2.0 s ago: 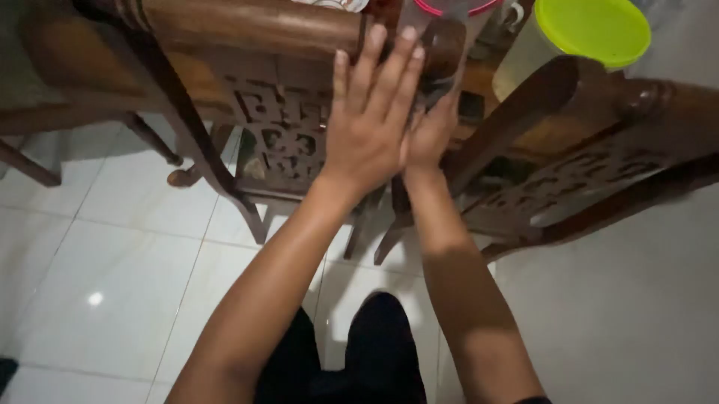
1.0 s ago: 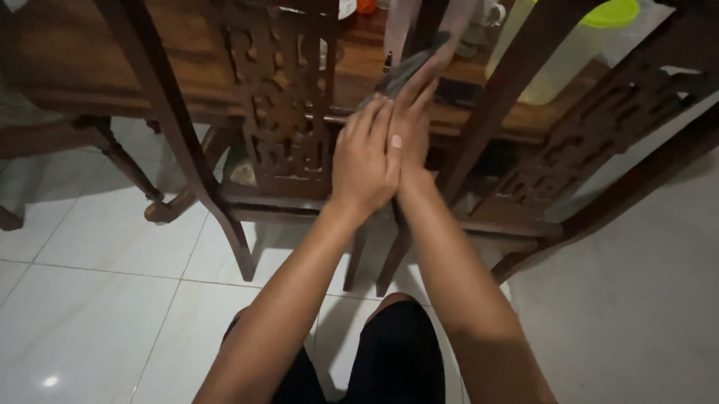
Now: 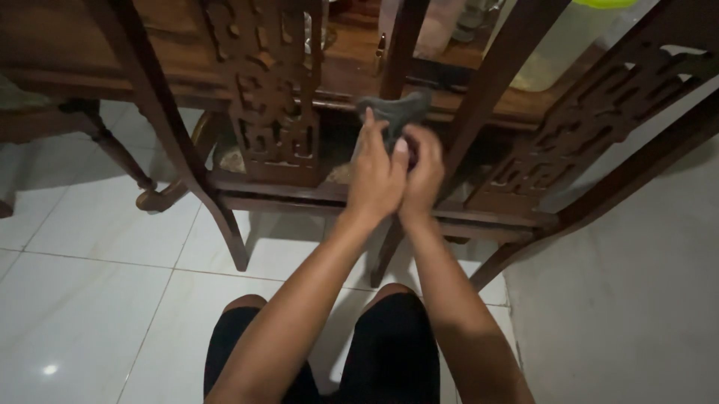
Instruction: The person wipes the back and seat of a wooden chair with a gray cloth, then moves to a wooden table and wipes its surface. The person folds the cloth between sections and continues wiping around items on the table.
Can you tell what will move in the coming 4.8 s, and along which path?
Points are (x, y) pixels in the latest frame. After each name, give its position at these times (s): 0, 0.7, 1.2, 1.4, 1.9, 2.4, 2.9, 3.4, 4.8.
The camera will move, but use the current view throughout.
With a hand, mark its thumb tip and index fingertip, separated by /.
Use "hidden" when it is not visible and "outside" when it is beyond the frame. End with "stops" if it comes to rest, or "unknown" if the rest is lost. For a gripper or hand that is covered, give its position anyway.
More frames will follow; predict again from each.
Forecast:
gray cloth: (395, 116) (388, 133) (406, 100) (400, 118) (393, 157) (370, 175) (379, 210) (390, 146) (395, 145)
left hand: (401, 144)/(381, 118) (386, 127)/(376, 118) (405, 72)/(390, 59) (390, 95)/(367, 68) (400, 204)/(401, 191) (359, 235)/(362, 225) (352, 223)/(350, 213) (361, 140)/(356, 121) (384, 151)/(373, 140)
right hand: (401, 141)/(406, 125) (398, 128)/(404, 125) (422, 73)/(426, 70) (420, 97)/(420, 98) (407, 149)/(415, 145) (381, 187)/(396, 172) (388, 210)/(388, 193) (406, 150)/(422, 141) (389, 158)/(400, 151)

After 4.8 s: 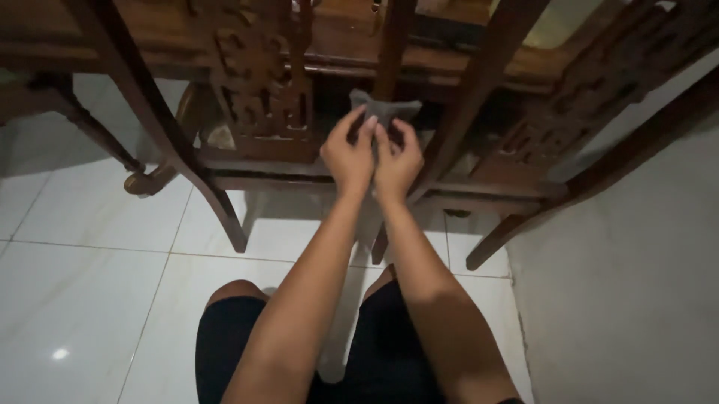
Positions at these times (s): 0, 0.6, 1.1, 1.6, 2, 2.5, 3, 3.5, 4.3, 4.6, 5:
gray cloth: (384, 116) outside (381, 107) (402, 35) (380, 140) outside (399, 75) (397, 112) (420, 4) (401, 93) (386, 125)
left hand: (372, 123)/(360, 111) outside (368, 113)/(361, 101) (387, 42)/(375, 25) (367, 146)/(360, 134) outside (384, 84)/(377, 69) (384, 122)/(375, 109) outside (383, 101)/(376, 87) (373, 129)/(369, 121)
right hand: (379, 130)/(391, 123) outside (379, 122)/(391, 113) (395, 53)/(414, 41) (375, 147)/(387, 139) outside (394, 90)/(408, 81) (392, 123)/(404, 120) outside (392, 104)/(404, 100) (383, 135)/(399, 130)

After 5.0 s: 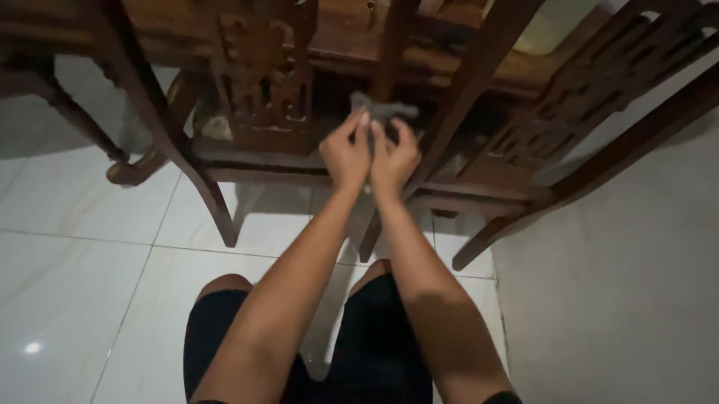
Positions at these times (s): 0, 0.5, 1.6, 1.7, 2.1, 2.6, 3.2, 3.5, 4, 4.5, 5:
gray cloth: (380, 113) (405, 17) (379, 104) (385, 75) (385, 105) (379, 140) (415, 26) (401, 71) (391, 81) (359, 109) (293, 87)
right hand: (376, 124)/(392, 120) outside (376, 117)/(389, 110) (384, 88)/(398, 81) (383, 121)/(393, 112) (377, 153)/(385, 147) (414, 51)/(418, 42) (396, 86)/(402, 82) (384, 98)/(393, 93) (354, 131)/(372, 112) (289, 100)/(321, 78)

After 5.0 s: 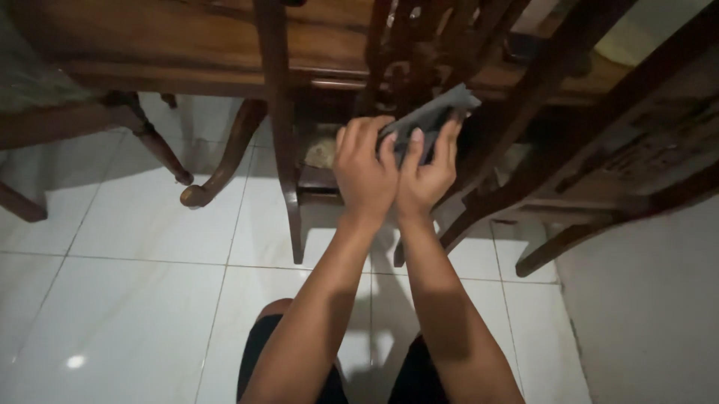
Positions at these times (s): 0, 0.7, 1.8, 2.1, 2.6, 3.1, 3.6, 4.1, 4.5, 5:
gray cloth: (427, 121) (475, 76) (473, 31) outside outside outside outside outside outside outside
left hand: (393, 134)/(392, 118) (450, 69)/(460, 39) (439, 90)/(453, 35) (463, 40)/outside (486, 8)/outside outside outside outside outside outside
right hand: (418, 132)/(453, 110) (440, 92)/(476, 88) (446, 54)/(485, 15) outside outside outside outside outside outside outside

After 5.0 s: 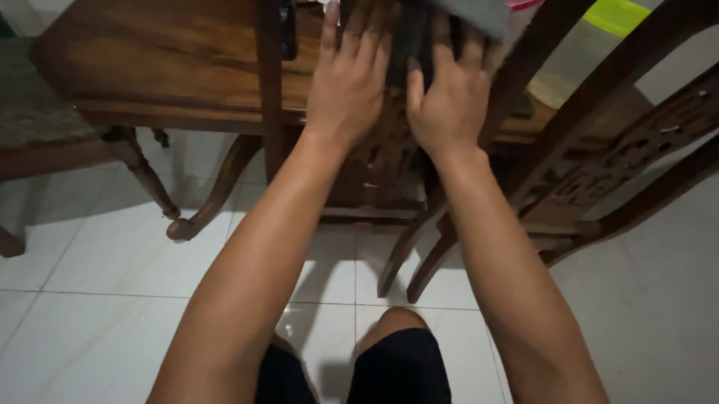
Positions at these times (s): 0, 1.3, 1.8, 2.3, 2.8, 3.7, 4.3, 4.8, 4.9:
gray cloth: (427, 22) (413, 72) (404, 53) (381, 121) (375, 124) (376, 125) (364, 168) (362, 155) (356, 168)
left hand: (377, 61)/(382, 13) (390, 132)/(392, 72) (391, 107)/(390, 52) (367, 168)/(364, 123) (368, 166)/(360, 123) (358, 176)/(355, 130) (347, 207)/(347, 173) (345, 194)/(345, 156) (341, 203)/(342, 168)
right hand: (417, 67)/(443, 28) (394, 121)/(420, 65) (392, 99)/(417, 46) (367, 163)/(388, 122) (368, 163)/(383, 127) (368, 161)/(384, 120) (353, 207)/(365, 172) (346, 193)/(369, 154) (347, 200)/(367, 165)

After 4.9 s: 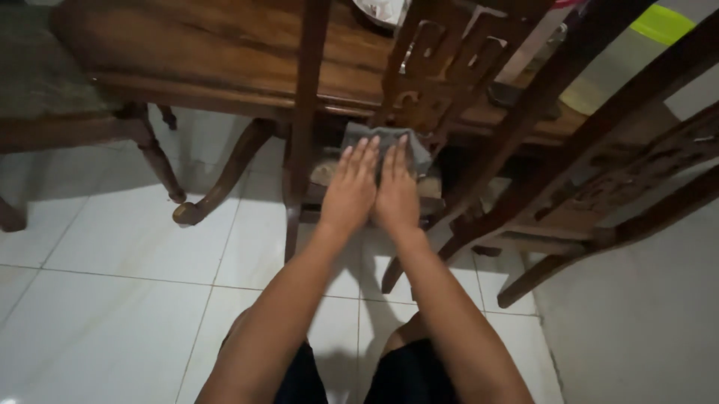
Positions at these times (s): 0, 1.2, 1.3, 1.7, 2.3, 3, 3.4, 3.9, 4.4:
gray cloth: (385, 147) (389, 134) (386, 134) (386, 127) (382, 137) (383, 134) (375, 168) (387, 129) (405, 150)
left hand: (369, 180)/(373, 146) (375, 169)/(377, 126) (370, 162)/(371, 124) (366, 111)/(360, 89) (382, 95)/(363, 87) stops
right hand: (375, 178)/(396, 144) (378, 169)/(390, 130) (374, 167)/(388, 125) (369, 139)/(379, 116) (373, 145)/(381, 111) (383, 143)/(381, 110) (375, 184)/(370, 148) (383, 159)/(389, 110) (398, 175)/(418, 135)

